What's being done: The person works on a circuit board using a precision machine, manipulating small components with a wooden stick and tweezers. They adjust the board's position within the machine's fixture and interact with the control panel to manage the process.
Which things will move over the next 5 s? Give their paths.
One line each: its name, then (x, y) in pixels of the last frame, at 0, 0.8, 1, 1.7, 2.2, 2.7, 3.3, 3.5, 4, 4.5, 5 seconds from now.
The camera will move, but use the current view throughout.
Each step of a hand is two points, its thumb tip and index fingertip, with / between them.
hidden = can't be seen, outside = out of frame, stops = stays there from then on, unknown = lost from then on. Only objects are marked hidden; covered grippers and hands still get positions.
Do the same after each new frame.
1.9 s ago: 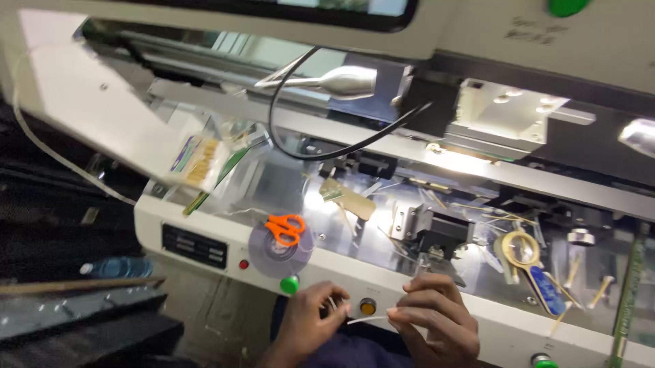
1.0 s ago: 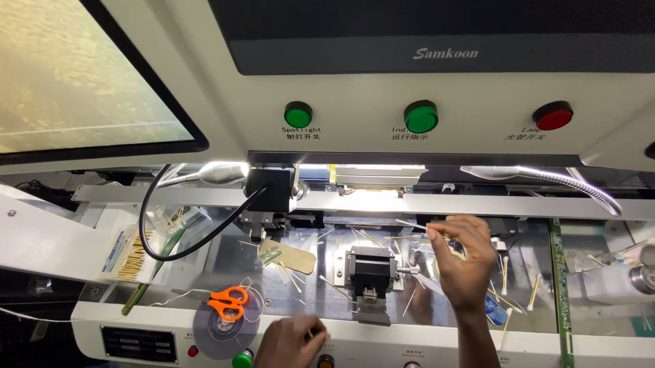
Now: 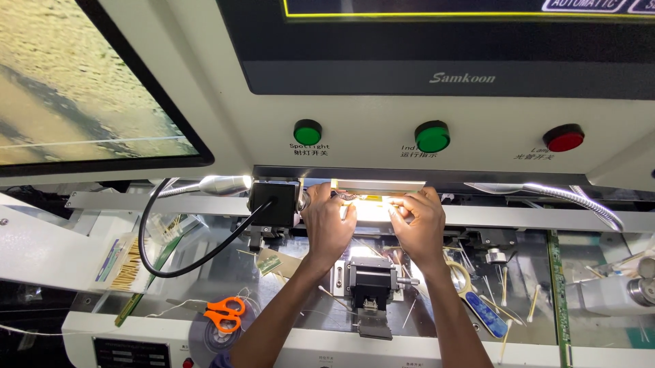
right hand: (391, 207)/(389, 204) (388, 206)/(398, 215) (389, 206)/(402, 217) (389, 207)/(401, 216) (389, 208)/(402, 217) (389, 206)/(402, 216) (391, 206)/(400, 215) (392, 206)/(401, 214) (392, 207)/(399, 213) (389, 206)/(393, 210) (376, 214)/(369, 208)

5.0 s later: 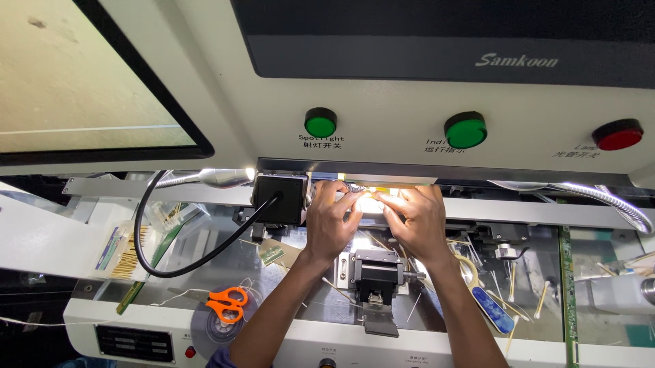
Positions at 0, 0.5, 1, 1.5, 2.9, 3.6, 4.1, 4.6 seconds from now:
left hand: (355, 200)/(361, 194) (356, 201)/(362, 194) (356, 200)/(361, 195) (354, 197)/(352, 194) (346, 202)/(342, 202) (345, 203)/(344, 202) stops

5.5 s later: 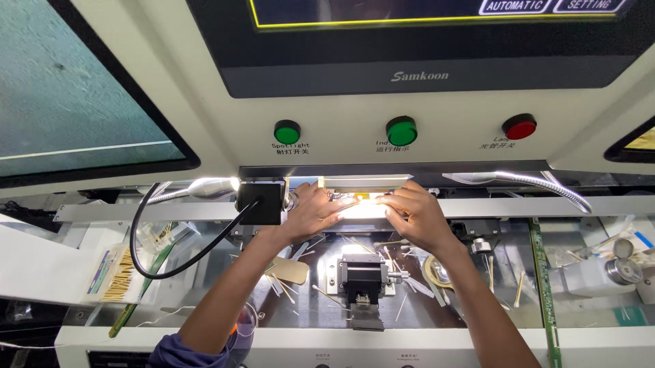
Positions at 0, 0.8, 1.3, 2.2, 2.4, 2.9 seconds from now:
left hand: (344, 217)/(336, 213) (347, 221)/(339, 215) (345, 220)/(350, 210) stops

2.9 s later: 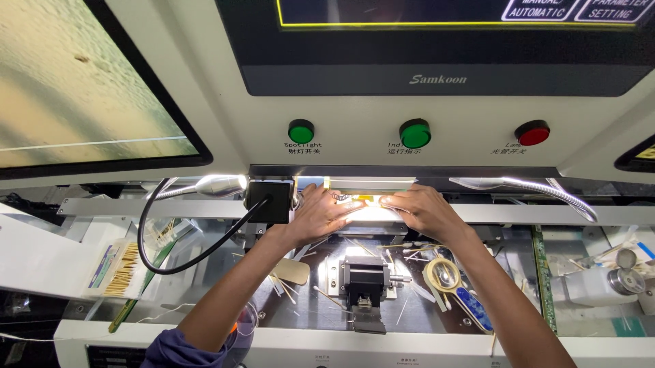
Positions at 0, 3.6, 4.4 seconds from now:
left hand: (349, 222)/(356, 210) outside (329, 365)/outside
right hand: (391, 205)/(389, 211) (489, 360)/(491, 340) (492, 339)/(501, 342)

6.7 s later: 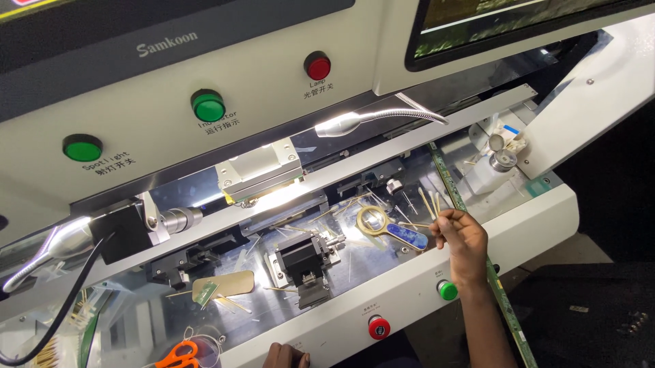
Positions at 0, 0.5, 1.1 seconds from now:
wooden cotton swab: (437, 209) (466, 239) (512, 259)
right hand: (440, 219)/(438, 216) (465, 252)/(459, 244) (504, 276)/(501, 271)

